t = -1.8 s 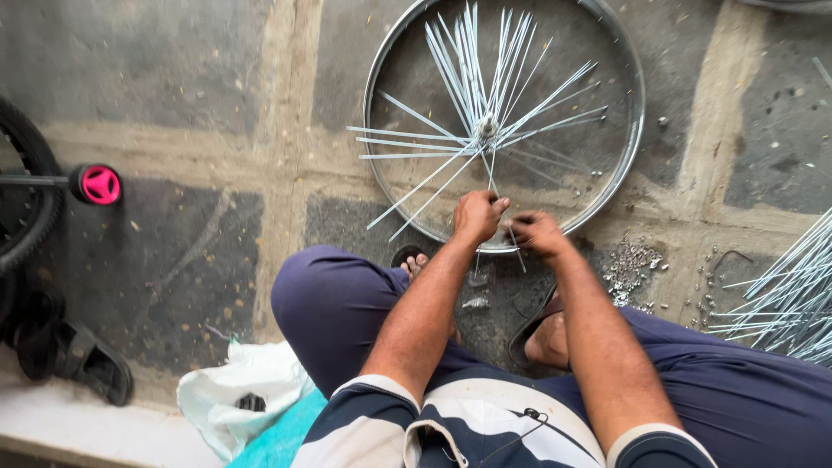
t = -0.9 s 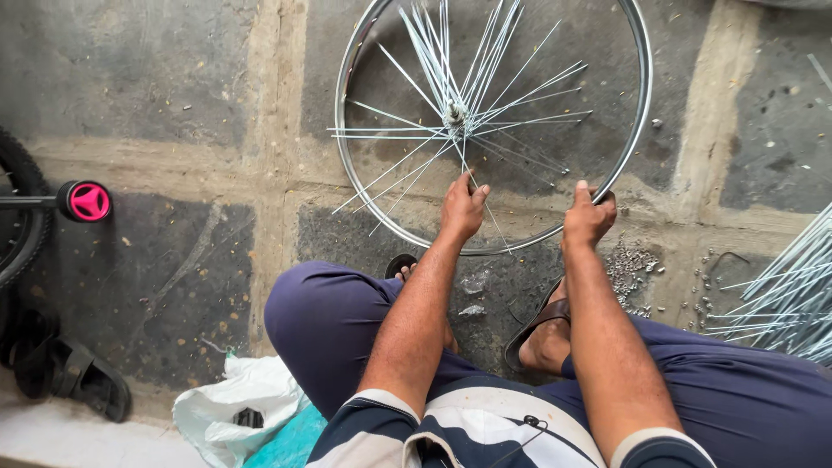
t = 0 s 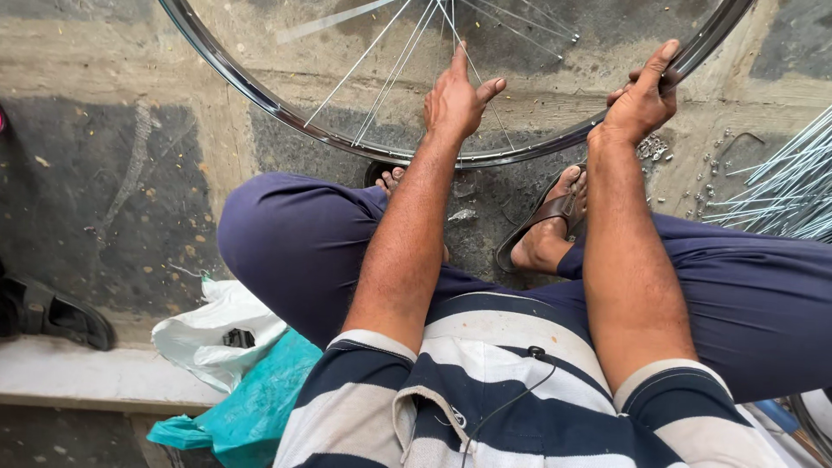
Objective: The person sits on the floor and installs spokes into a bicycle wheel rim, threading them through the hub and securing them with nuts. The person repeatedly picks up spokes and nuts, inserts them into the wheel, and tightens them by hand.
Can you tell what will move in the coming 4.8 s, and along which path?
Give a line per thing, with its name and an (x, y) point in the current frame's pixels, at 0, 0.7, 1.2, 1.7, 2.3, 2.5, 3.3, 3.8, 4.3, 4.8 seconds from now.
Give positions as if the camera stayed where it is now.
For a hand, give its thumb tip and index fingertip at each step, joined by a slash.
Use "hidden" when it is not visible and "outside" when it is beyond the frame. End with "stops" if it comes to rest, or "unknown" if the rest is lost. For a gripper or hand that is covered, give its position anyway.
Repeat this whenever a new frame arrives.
bicycle wheel with silver rim, hub and spokes: (455, 45) (477, 49) (478, 44) (480, 40) outside outside (455, 16) (467, 20) (463, 6) (464, 50)
left hand: (505, 84)/(456, 41) (503, 81)/(448, 39) (503, 83)/(450, 43) (502, 85)/(449, 46) (504, 95)/(453, 57) (505, 93)/(452, 53) (500, 117)/(449, 88) (507, 124)/(454, 93) (498, 119)/(454, 79) (502, 105)/(454, 59)
right hand: (672, 44)/(643, 77) (650, 24)/(637, 50) (645, 19)/(626, 47) (648, 19)/(629, 49) (640, 23)/(626, 49) (641, 20)/(627, 45) (611, 42)/(602, 64) (614, 45)/(606, 66) (620, 40)/(614, 71) (628, 27)/(613, 53)

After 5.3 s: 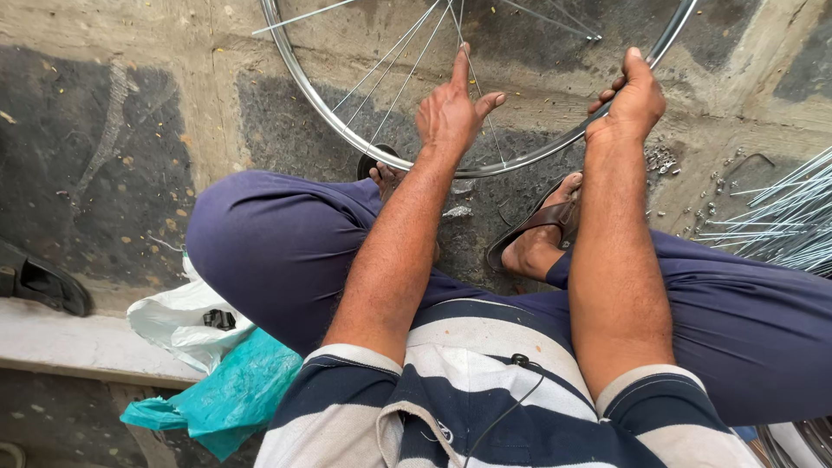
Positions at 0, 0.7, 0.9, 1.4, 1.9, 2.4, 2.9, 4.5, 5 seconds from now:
bicycle wheel with silver rim, hub and spokes: (474, 49) (476, 52) (477, 52) (476, 53) (470, 51) (451, 1) outside outside outside
left hand: (504, 103)/(460, 44) (494, 120)/(467, 50) (496, 120)/(468, 51) (494, 120)/(468, 50) (493, 120)/(467, 55) (475, 136)/(524, 106) (474, 129)/(517, 97) (524, 112)/(518, 109) (528, 124)/(523, 111)
right hand: (635, 53)/(628, 70) (632, 55)/(627, 70) (631, 57)/(627, 71) (631, 56)/(627, 71) (637, 40)/(625, 61) (619, 6)/(614, 15) outside outside (617, 129)/(622, 121)

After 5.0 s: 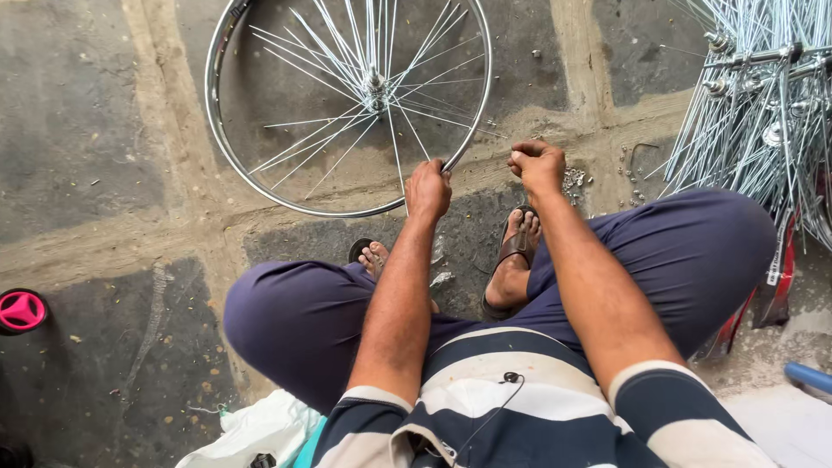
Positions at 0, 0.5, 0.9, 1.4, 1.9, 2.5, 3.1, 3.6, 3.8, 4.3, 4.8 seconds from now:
bicycle wheel with silver rim, hub and spokes: (354, 81) (353, 88) (354, 89) (353, 79) (356, 85) (356, 88) (353, 87) (358, 80) (358, 83) (362, 83) (372, 103)
left hand: (448, 174)/(442, 168) (445, 180)/(438, 173) (444, 179)/(438, 171) (445, 176)/(439, 168) (446, 174)/(440, 167) (446, 175)/(440, 167) (447, 176)/(441, 167) (445, 182)/(442, 168) (441, 185)/(443, 168) (442, 180)/(447, 162) (460, 165)/(458, 151)
right hand: (513, 152)/(513, 146) (508, 146)/(510, 140) (507, 147)/(507, 142) (511, 134)/(502, 147) (514, 131)/(504, 149) (513, 129)/(505, 147) (511, 137)/(504, 152) (657, 67)/(665, 66) (674, 92)/(685, 90) (609, 163)/(613, 159) (654, 96)/(653, 95)

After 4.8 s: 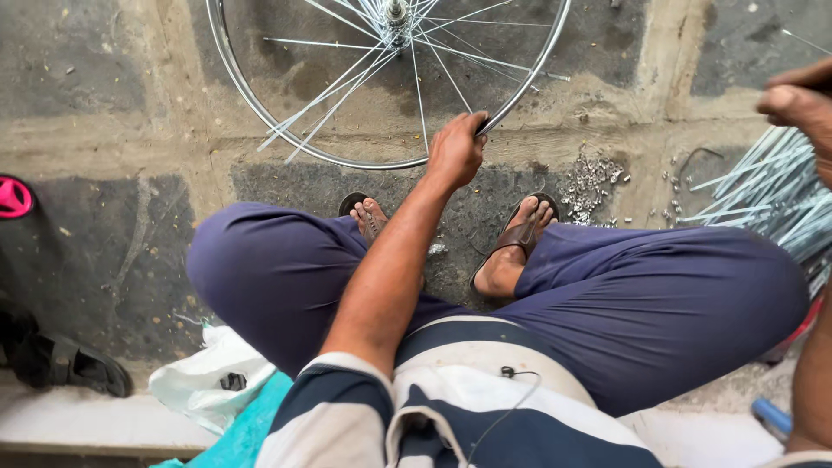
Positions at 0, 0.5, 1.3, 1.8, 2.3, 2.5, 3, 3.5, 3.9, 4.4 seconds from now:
bicycle wheel with silver rim, hub and spokes: (390, 39) (373, 45) (373, 47) (379, 2) (379, 2) (385, 9) (383, 21) (384, 22) (383, 27) (388, 17)
right hand: (751, 106)/(750, 104) (513, 168)/(526, 157) (512, 165)/(527, 159) (512, 156)/(509, 161) (515, 156)/(504, 170) (515, 162)/(509, 171) (519, 155)/(513, 166) (519, 154)/(505, 173) (513, 154)/(506, 170) (505, 139)/(501, 139)

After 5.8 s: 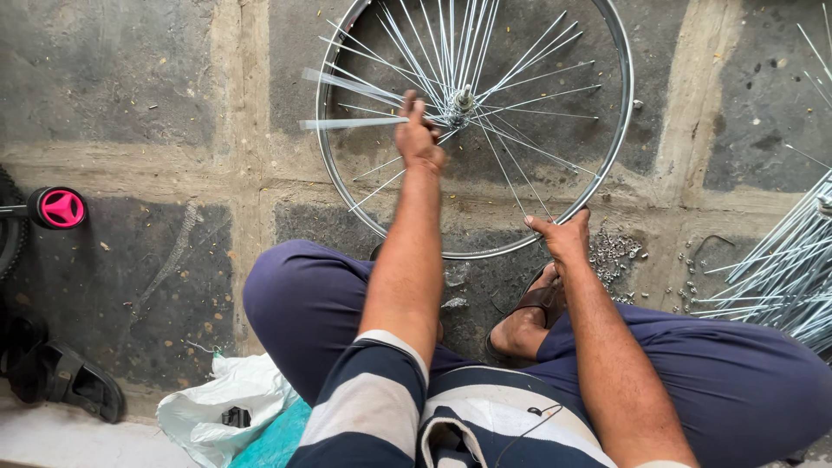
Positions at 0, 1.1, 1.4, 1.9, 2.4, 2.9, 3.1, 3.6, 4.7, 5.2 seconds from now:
bicycle wheel with silver rim, hub and spokes: (473, 107) (476, 116) (485, 105) (470, 131) (471, 144) (462, 140) (468, 140) (464, 144) (476, 117) (484, 125)
left hand: (417, 104)/(410, 95) (538, 236)/(532, 241) (550, 222)/(545, 231) (552, 223)/(543, 231) (551, 222)/(538, 230) (557, 221)/(546, 229) (557, 222)/(546, 230) (556, 215)/(551, 227) (565, 219)/(558, 227) (564, 223)/(556, 230)
right hand: (529, 222)/(573, 212) (579, 201)/(601, 204) (705, 221)/(684, 241) (711, 245)/(704, 256) (692, 212)/(697, 207) (649, 217)/(656, 215) (608, 241)/(613, 236) (584, 241)/(586, 233) (594, 233)/(598, 237) (596, 238)/(600, 242)

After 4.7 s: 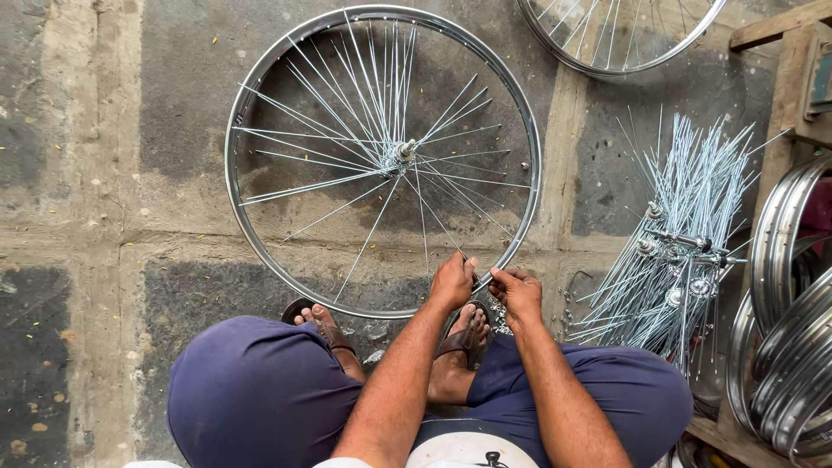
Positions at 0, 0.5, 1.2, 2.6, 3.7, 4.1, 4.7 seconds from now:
bicycle wheel with silver rim, hub and spokes: (385, 160) (393, 168) (381, 171) (362, 159) (387, 167) (397, 155) (399, 165)
left hand: (473, 259)/(465, 266) (471, 262)/(462, 267) (457, 277)/(457, 280) (473, 266)/(463, 270) (469, 272)/(459, 272) (469, 263)/(461, 261) (471, 256)/(466, 252)
right hand: (496, 270)/(498, 273) (495, 273)/(498, 276) (471, 275)/(472, 279) (468, 278)/(475, 281) (502, 191)/(497, 207) (521, 183)/(510, 196) (528, 183)/(516, 192)

